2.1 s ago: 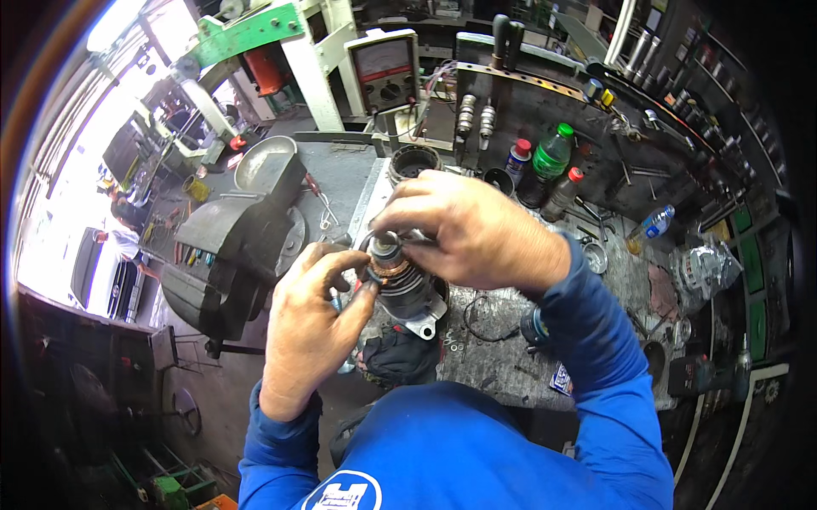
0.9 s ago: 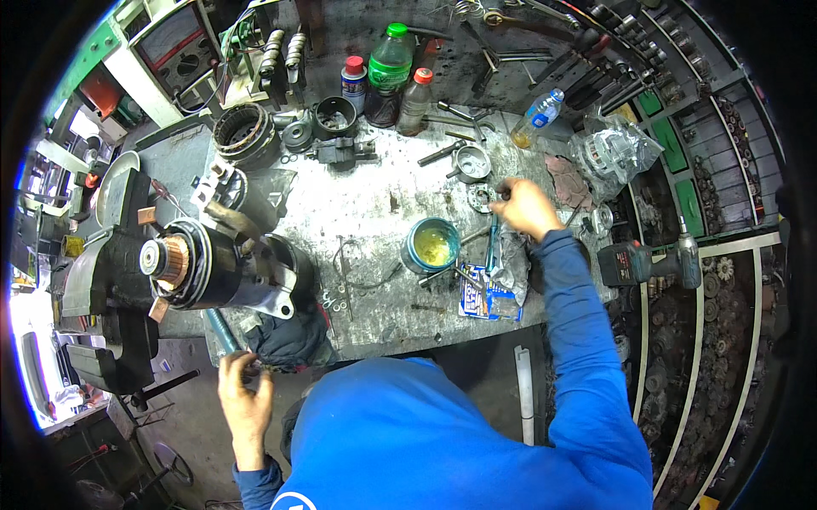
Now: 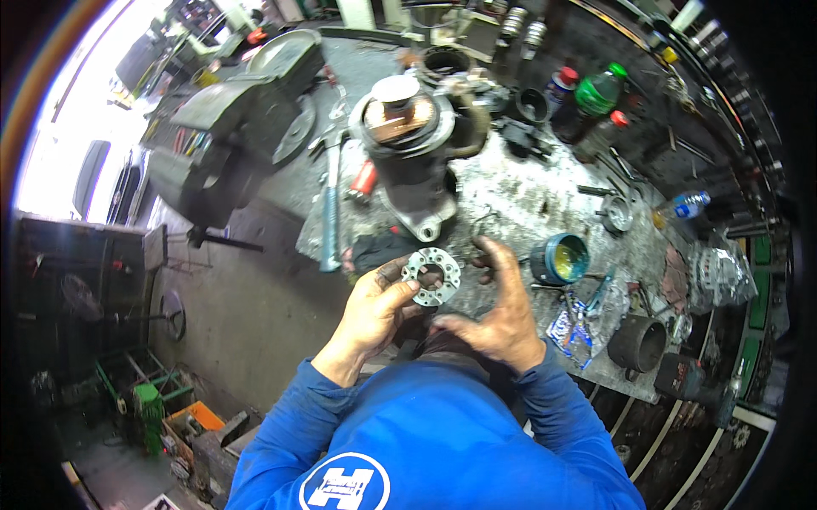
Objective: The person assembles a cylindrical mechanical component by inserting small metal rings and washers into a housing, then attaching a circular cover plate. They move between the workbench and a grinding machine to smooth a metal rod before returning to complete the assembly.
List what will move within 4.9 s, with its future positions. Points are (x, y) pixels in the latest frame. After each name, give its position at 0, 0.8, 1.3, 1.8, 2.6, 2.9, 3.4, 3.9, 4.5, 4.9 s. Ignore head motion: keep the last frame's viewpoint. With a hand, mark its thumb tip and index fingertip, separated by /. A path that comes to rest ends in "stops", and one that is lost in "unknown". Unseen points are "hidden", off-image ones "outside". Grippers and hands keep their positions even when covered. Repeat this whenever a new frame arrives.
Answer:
round perforated metal brush holder plate: (431, 277) (247, 387) (189, 332) (155, 290) (133, 228) (133, 176) (152, 116) (173, 71) (204, 32) (227, 9)
left hand: (417, 279)/(426, 258) (238, 386)/(244, 384) (227, 379)/(231, 382) (152, 288)/(156, 287) (134, 224)/(134, 227) (132, 170)/(133, 176) (154, 135)/(153, 142) (174, 67)/(172, 73) (185, 63)/(184, 68) (213, 42)/(214, 42)
right hand: (438, 321)/(483, 236) (248, 336)/(245, 315) (160, 269)/(160, 259) (148, 218)/(152, 209) (131, 148)/(138, 141) (149, 118)/(156, 112) (172, 58)/(178, 54) (196, 29)/(203, 26) (221, 4)/(227, 2) (241, 1)/outside

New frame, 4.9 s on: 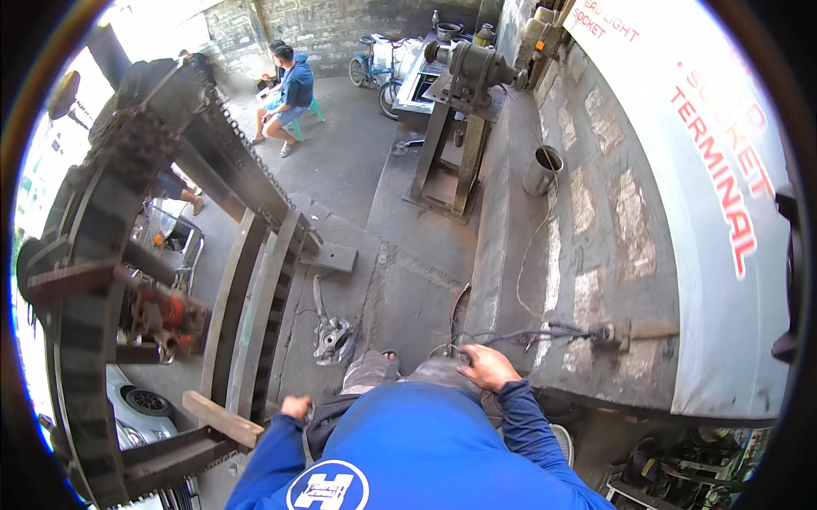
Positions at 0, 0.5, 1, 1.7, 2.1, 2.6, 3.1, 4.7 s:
round perforated metal brush holder plate: (363, 363) (389, 194) (423, 92) (430, 82) stops
left hand: (310, 411)/(308, 405) (385, 186)/(389, 186) (415, 90)/(419, 89) (423, 77)/(428, 83) (426, 76)/(431, 81) (425, 71)/(429, 78) stops
right hand: (458, 369)/(464, 351) (449, 164)/(456, 146) (457, 112)/(469, 102) (436, 80)/(432, 86) (441, 78)/(435, 80) stops

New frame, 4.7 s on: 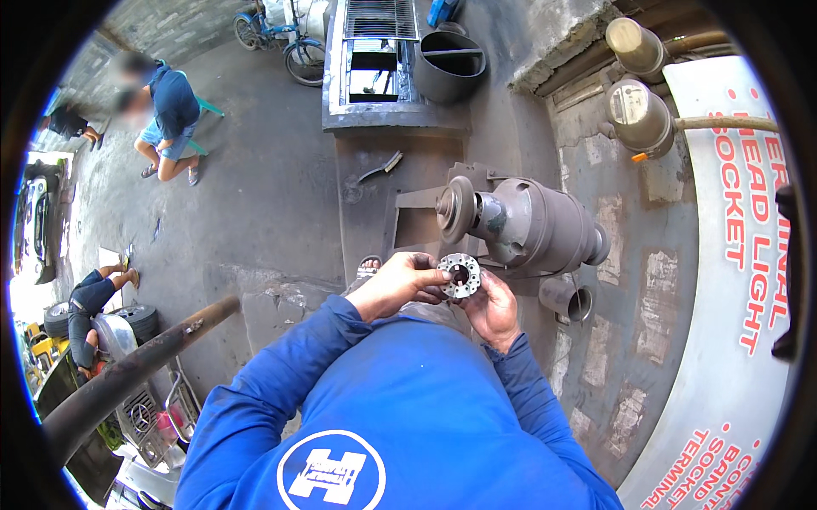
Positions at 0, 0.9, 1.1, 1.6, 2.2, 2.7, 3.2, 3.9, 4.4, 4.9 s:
round perforated metal brush holder plate: (458, 275) (454, 258) (447, 259) (455, 259) (458, 260) (458, 266) (442, 253) (453, 275) (453, 256) (439, 256)
left hand: (448, 274)/(443, 270) (444, 256)/(448, 254) (443, 260)/(443, 255) (445, 262)/(447, 256) (451, 261)/(446, 254) (447, 263)/(450, 261) (433, 249)/(435, 251) (438, 275)/(443, 266) (443, 256)/(450, 254) (434, 261)/(433, 252)
right hand: (482, 271)/(462, 261) (476, 255)/(451, 250) (471, 255)/(443, 250) (479, 256)/(457, 251) (480, 258)/(454, 250) (481, 259)/(460, 255) (466, 257)/(443, 253) (478, 263)/(454, 264) (475, 260)/(455, 255) (462, 252)/(439, 248)

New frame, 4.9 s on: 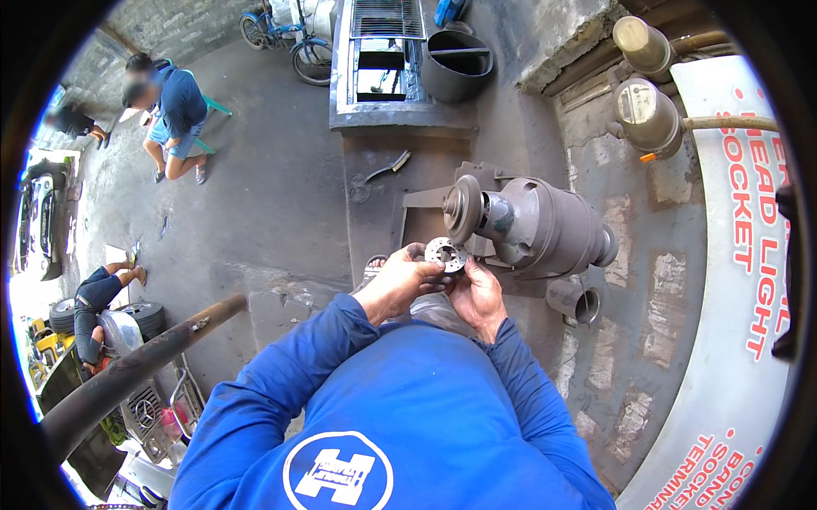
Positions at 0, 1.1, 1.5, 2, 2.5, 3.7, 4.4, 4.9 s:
round perforated metal brush holder plate: (446, 256) (417, 264) (418, 306) (533, 416) outside outside outside outside
left hand: (440, 261)/(440, 252) (420, 279)/(410, 257) (411, 314)/(423, 297) (561, 399)/(540, 414) outside outside outside outside
right hand: (469, 252)/(446, 248) (499, 277)/(496, 279) (480, 273)/(482, 272) (465, 440)/(457, 439) (399, 472)/(399, 472) outside outside outside

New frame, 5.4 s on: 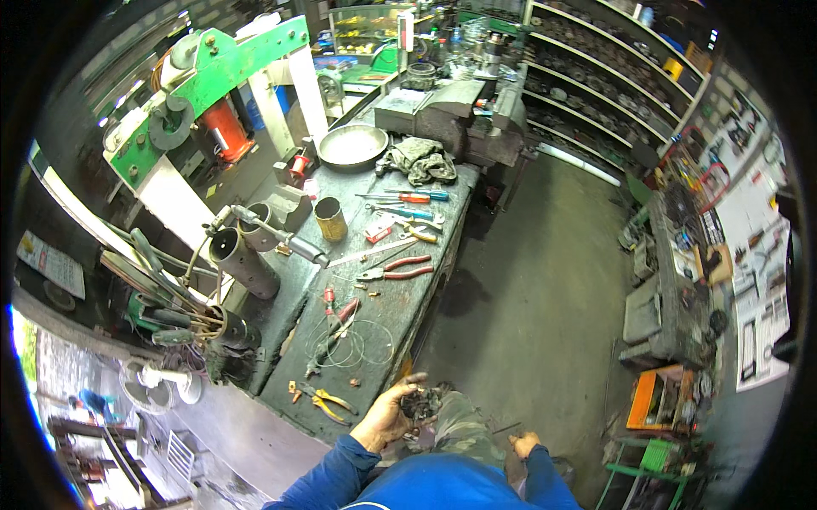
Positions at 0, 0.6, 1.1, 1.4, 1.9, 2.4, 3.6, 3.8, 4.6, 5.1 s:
round perforated metal brush holder plate: (419, 404) (511, 194) (545, 75) (543, 108) (517, 89) (500, 75) (505, 67) (509, 79) (510, 88) (523, 51)
small gray rag: hidden hidden (500, 68) (500, 68) (500, 68) (491, 64) (507, 64) (506, 55) (511, 80) (498, 43)
left hand: (412, 385)/(427, 377) (455, 191)/(432, 178) (536, 70)/(536, 62) (538, 99)/(535, 100) (508, 81)/(507, 84) (491, 70)/(488, 72) (507, 66)/(497, 66) (505, 76)/(497, 75) (502, 87)/(499, 82) (531, 49)/(501, 47)
right hand: (509, 436)/(514, 440) (568, 284)/(568, 285) (594, 239)/(596, 246) (575, 170)/(574, 173) (514, 75)/(509, 64) (493, 61)/(491, 61) (515, 69)/(510, 67) (511, 59)/(504, 57) (509, 78)/(499, 81) (504, 44)/(496, 42)

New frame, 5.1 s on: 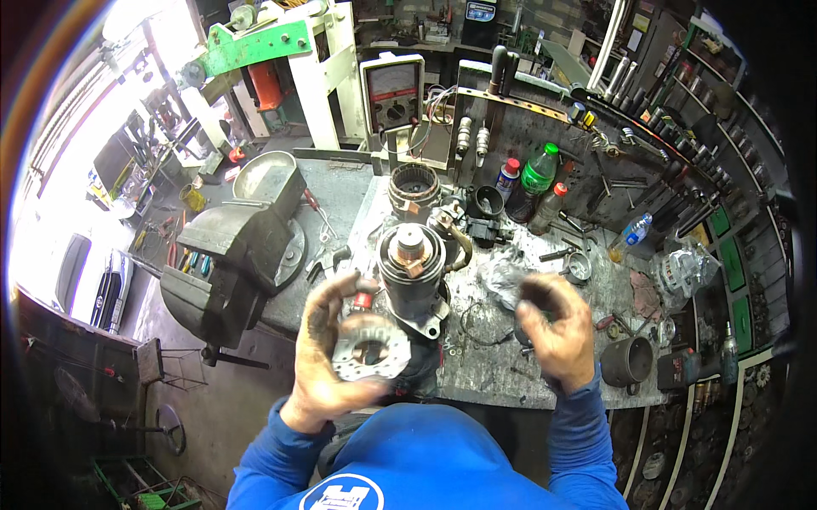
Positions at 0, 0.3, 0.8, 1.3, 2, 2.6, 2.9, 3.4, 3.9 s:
round perforated metal brush holder plate: (370, 352) (381, 283) (373, 60) (359, 129) (346, 182) (375, 108) (390, 92) (417, 240) (415, 247)
small gray rag: (507, 284) (500, 277) (486, 262) (486, 262) (486, 262) (486, 262) (486, 262) hidden hidden
left hand: (393, 385)/(341, 268) (405, 332)/(366, 208) (414, 72)/(405, 65) (349, 153)/(353, 138) (349, 223)/(340, 186) (383, 175)/(407, 63) (384, 154)/(396, 84) (412, 285)/(408, 242) (396, 282)/(401, 243)
right hand: (519, 306)/(523, 282) (437, 302)/(430, 268) (410, 91)/(401, 71) (432, 282)/(429, 246) (410, 178)/(419, 170) (426, 149)/(394, 81) (441, 86)/(406, 68) (441, 279)/(420, 237) (447, 287)/(426, 245)

